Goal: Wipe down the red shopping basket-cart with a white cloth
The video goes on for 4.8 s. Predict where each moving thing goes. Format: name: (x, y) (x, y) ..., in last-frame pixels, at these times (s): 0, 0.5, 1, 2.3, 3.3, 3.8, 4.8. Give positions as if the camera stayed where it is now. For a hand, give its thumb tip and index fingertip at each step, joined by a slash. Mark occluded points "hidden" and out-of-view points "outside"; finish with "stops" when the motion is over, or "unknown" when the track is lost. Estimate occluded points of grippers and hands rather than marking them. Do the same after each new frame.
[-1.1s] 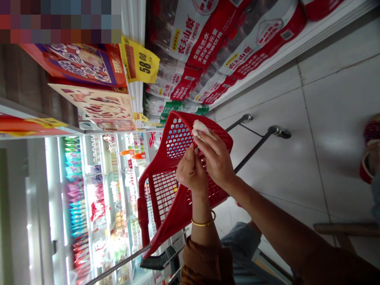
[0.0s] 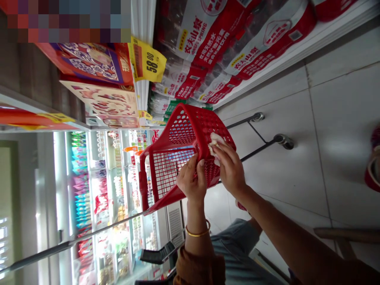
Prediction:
red shopping basket-cart: (186, 157) (187, 147) (188, 144) (192, 140) (192, 140) (191, 142) (190, 144)
white cloth: (215, 143) (210, 140) (209, 126) (220, 137) (235, 139) (224, 136) (214, 139)
left hand: (200, 162)/(197, 153) (206, 150)/(197, 130) (207, 153)/(205, 133) (214, 161)/(219, 147) (215, 162)/(222, 150) (216, 168)/(222, 155) (214, 163)/(217, 143)
right hand: (219, 157)/(212, 144) (215, 155)/(206, 142) (210, 144)/(201, 128) (224, 152)/(218, 137) (238, 153)/(231, 141) (231, 151)/(223, 137) (215, 159)/(207, 146)

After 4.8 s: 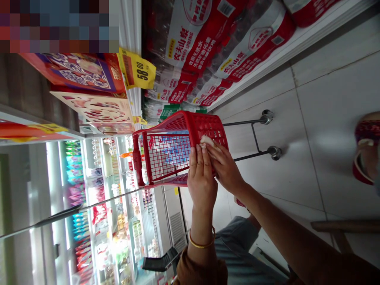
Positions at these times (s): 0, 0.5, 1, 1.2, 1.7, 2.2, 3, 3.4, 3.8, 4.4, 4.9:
red shopping basket-cart: (182, 150) (182, 152) (182, 153) (183, 152) (183, 152) (182, 153) (182, 156) (181, 158) (181, 159) stops
white cloth: (206, 142) (212, 146) (220, 146) (210, 147) (212, 145) (224, 146) (203, 143) (213, 146) (215, 148) (198, 143) (209, 149)
left hand: (207, 166)/(208, 147) (206, 168)/(207, 152) (206, 168)/(206, 152) (208, 166)/(207, 152) (205, 168)/(207, 153) (202, 172)/(206, 155) (203, 176)/(206, 161) (204, 179)/(207, 165) (201, 180)/(201, 165) (197, 170)/(194, 150) (196, 172)/(195, 152)
right hand: (208, 163)/(199, 150) (214, 164)/(208, 153) (221, 159)/(216, 147) (212, 163)/(207, 149) (213, 162)/(206, 150) (225, 159)/(221, 147) (207, 160)/(197, 148) (219, 160)/(210, 151) (220, 160)/(212, 149) (201, 160)/(192, 150) (212, 163)/(204, 155)

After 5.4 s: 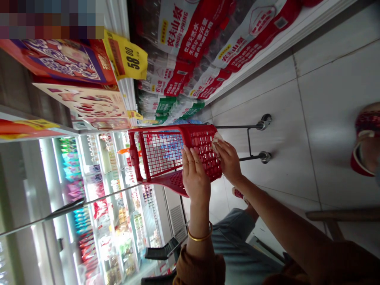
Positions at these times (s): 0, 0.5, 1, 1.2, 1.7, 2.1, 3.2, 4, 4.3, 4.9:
red shopping basket-cart: (178, 157) (178, 158) (178, 160) (177, 161) (177, 161) (177, 161) (178, 160) (176, 163) (176, 164) (176, 167)
white cloth: (217, 141) (200, 139) (212, 142) (216, 143) (192, 138) (204, 140) (195, 132) (211, 139) (210, 142) (187, 147)
left hand: (198, 164)/(193, 148) (205, 161)/(194, 148) (204, 165)/(194, 151) (205, 166)/(194, 153) (201, 165)/(187, 154) (199, 166)/(188, 154) (195, 155)/(183, 144) (190, 155)/(184, 151) (192, 161)/(186, 156) (193, 167)/(189, 160)
right hand: (218, 153)/(212, 142) (202, 158)/(194, 147) (213, 158)/(208, 148) (217, 156)/(212, 146) (196, 158)/(185, 150) (206, 157)/(198, 148) (198, 149)/(189, 139) (212, 151)/(206, 141) (212, 153)/(205, 144) (193, 163)/(181, 154)

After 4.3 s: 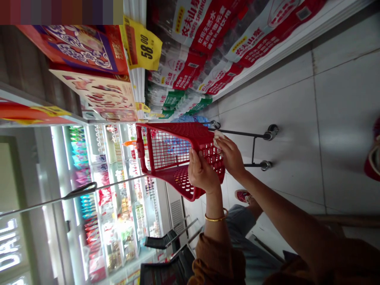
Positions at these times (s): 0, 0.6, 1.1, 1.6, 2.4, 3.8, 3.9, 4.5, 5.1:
red shopping basket-cart: (184, 156) (184, 158) (183, 160) (179, 164) (168, 174) (163, 181) (164, 182) (167, 189) (167, 195)
white cloth: (218, 137) (196, 139) (214, 143) (203, 151) (197, 177) (199, 207) (200, 208) (200, 198) (199, 211)
left hand: (200, 153)/(194, 149) (200, 159)/(197, 153) (202, 163)/(197, 158) (205, 175)/(201, 169) (205, 189)/(200, 176) (213, 217)/(205, 203) (214, 219)/(205, 205) (215, 224)/(208, 215) (213, 231)/(204, 222)
right hand: (220, 148)/(213, 138) (200, 156)/(190, 146) (218, 153)/(209, 145) (211, 160)/(200, 152) (208, 190)/(192, 183) (212, 219)/(195, 214) (215, 220)/(196, 217) (211, 204)/(197, 203) (212, 220)/(197, 216)

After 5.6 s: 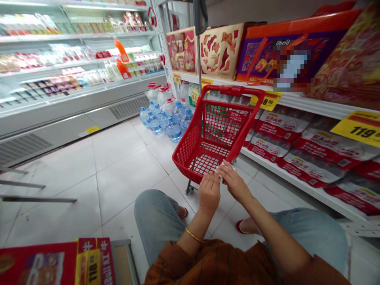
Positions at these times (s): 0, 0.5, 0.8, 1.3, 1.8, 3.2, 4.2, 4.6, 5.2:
red shopping basket-cart: (214, 140) (208, 142) (205, 143) (203, 143) (204, 142) (210, 141) stops
white cloth: (223, 167) (221, 156) (219, 156) (212, 167) (213, 165) (213, 165) (222, 158) (218, 158) (215, 161)
left hand: (217, 181)/(219, 173) (210, 181)/(213, 174) (205, 183)/(208, 176) (204, 183)/(207, 173) (203, 182)/(209, 172) (203, 182)/(209, 173) (198, 181)/(204, 174) stops
right hand: (224, 177)/(215, 170) (225, 164)/(216, 158) (222, 163)/(214, 155) (209, 178)/(201, 169) (215, 173)/(204, 168) (214, 174)/(205, 169) (222, 156)/(216, 152) (223, 154)/(221, 143) (211, 166)/(208, 161)

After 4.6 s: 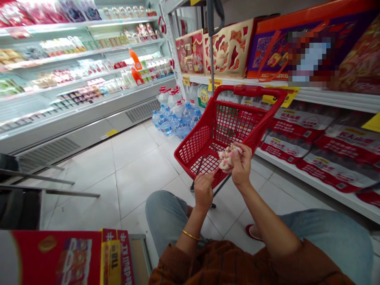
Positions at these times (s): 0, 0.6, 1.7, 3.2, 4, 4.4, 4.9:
white cloth: (229, 158) (225, 161) (232, 150) (221, 155) (211, 160) (214, 158) (214, 160)
left hand: (209, 180)/(216, 172) (210, 180)/(216, 172) (209, 180)/(215, 168) (202, 175)/(203, 166) (208, 168)/(209, 158) (209, 171)/(210, 160) (214, 171)/(209, 158)
right hand: (234, 154)/(231, 142) (222, 166)/(218, 161) (228, 156)/(224, 151) (218, 156)/(215, 156) (211, 166)/(206, 161) (217, 165)/(209, 163) (214, 167)/(208, 163)

